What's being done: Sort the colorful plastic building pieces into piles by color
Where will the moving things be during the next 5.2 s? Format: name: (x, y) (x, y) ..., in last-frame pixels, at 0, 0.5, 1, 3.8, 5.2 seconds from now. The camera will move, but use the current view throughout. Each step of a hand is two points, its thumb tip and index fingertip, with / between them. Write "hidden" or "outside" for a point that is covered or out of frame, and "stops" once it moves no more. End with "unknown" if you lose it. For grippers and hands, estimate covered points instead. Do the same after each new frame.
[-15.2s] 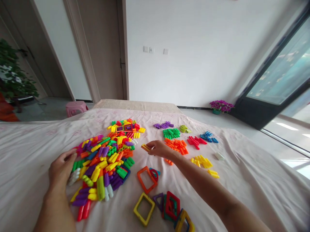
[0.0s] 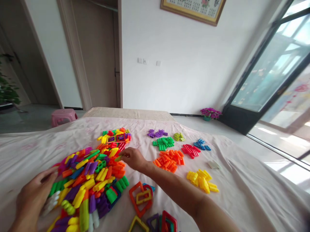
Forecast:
lime green plastic building piece: (119, 158) (180, 135) hidden hidden hidden
right hand: (121, 158)/(118, 157) (183, 136)/(182, 135) (174, 137)/(172, 134) unknown

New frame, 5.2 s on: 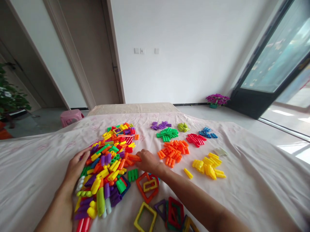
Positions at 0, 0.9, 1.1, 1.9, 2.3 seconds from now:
orange plastic building piece: (134, 158) (156, 145) (156, 145) (172, 144) hidden
orange plastic building piece: hidden hidden hidden (151, 147) (162, 148)
left hand: (90, 152)/(90, 149) (90, 154)/(91, 150) (89, 146)/(87, 141) (152, 146)/(148, 146) (165, 150)/(165, 146)
right hand: (137, 163)/(137, 161) (155, 147)/(156, 147) (156, 147)/(158, 148) (171, 145)/(173, 147) (180, 148)/(178, 145)

